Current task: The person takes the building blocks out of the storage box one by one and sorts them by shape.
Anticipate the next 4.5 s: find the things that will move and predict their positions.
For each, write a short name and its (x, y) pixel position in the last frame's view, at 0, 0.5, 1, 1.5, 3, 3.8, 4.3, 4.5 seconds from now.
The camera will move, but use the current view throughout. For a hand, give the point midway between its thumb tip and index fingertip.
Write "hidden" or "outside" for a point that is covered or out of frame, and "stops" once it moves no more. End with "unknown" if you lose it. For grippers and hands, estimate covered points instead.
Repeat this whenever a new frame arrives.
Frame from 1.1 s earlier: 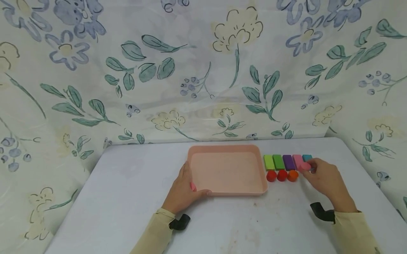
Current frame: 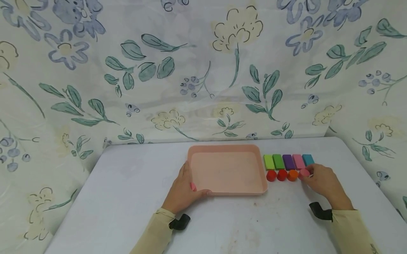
pink cylinder block: (193, 187) (193, 187) (193, 187) (193, 187) (193, 187) (193, 186) (200, 183) (204, 179)
right hand: (292, 173) (293, 171) (280, 166) (250, 169) (188, 180) (182, 186) (189, 184) (192, 181)

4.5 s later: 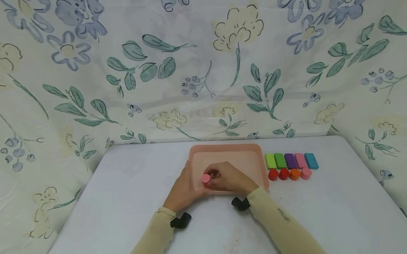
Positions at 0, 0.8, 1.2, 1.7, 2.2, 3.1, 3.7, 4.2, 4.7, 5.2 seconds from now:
pink cylinder block: (206, 179) (224, 173) (233, 172) (241, 172) (252, 173) (272, 174) (285, 172) (297, 168) (307, 166) (317, 166)
right hand: (194, 181) (212, 175) (219, 174) (229, 173) (240, 174) (259, 174) (271, 173) (284, 168) (294, 166) (305, 166)

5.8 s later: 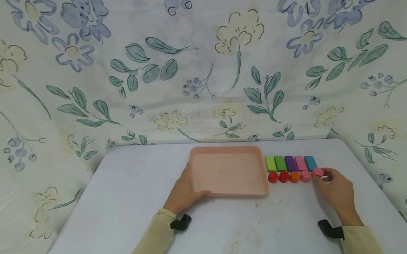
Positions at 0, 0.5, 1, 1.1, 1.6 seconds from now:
left hand: (192, 173) (191, 174) (192, 174) (191, 174) (179, 166)
right hand: (307, 174) (306, 176) (309, 173) (309, 173) (297, 161)

